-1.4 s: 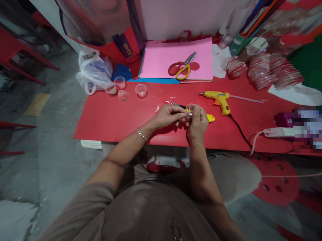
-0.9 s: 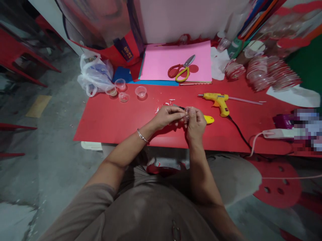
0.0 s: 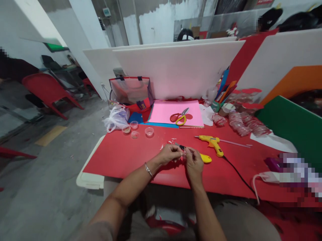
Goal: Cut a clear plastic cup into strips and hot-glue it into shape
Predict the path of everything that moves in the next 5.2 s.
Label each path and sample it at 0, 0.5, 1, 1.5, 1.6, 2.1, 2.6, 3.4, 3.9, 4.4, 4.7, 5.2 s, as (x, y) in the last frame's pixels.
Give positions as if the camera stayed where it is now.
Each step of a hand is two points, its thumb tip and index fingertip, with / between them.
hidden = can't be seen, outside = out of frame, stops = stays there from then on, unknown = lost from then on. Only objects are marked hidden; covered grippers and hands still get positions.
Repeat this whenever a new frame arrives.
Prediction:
left hand: (185, 154)/(182, 157) (184, 154)/(180, 155) (175, 144)/(174, 147) (183, 149)/(179, 154) (185, 154)/(183, 155) (185, 154)/(179, 154) (182, 150)/(180, 152) (184, 150)/(181, 153) (183, 148)/(182, 151) (184, 150)/(181, 152) (183, 150)/(180, 152) (180, 150)/(179, 152)
right hand: (187, 151)/(186, 149) (186, 150)/(187, 149) (184, 152)/(185, 150) (186, 151)/(186, 148) (188, 151)/(187, 148) (186, 152)/(186, 145) (186, 148)/(184, 143) (187, 148)/(184, 145) (187, 148)/(185, 144) stops

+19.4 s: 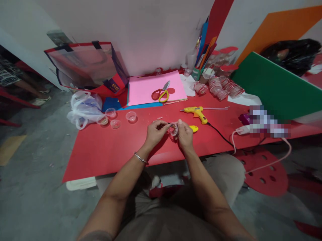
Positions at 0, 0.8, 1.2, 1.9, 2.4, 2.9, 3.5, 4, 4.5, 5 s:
right hand: (180, 121)/(173, 126) (179, 121)/(173, 127) (176, 123)/(171, 127) (171, 127)/(169, 123) stops

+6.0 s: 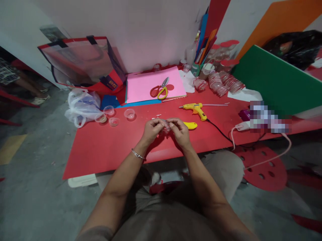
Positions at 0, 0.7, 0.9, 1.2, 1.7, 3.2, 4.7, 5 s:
left hand: (164, 125)/(164, 128) (164, 121)/(163, 127) (164, 122)/(163, 127) (165, 122)/(164, 127) (162, 122)/(165, 123) (170, 121)/(168, 125) (173, 126)/(169, 128) (168, 123)/(169, 125)
right hand: (170, 124)/(168, 122) (167, 126)/(166, 120) (167, 125)/(166, 121) (167, 125)/(166, 120) (169, 124)/(168, 120) (177, 120)/(173, 116) (170, 121)/(168, 119) (170, 121)/(171, 117)

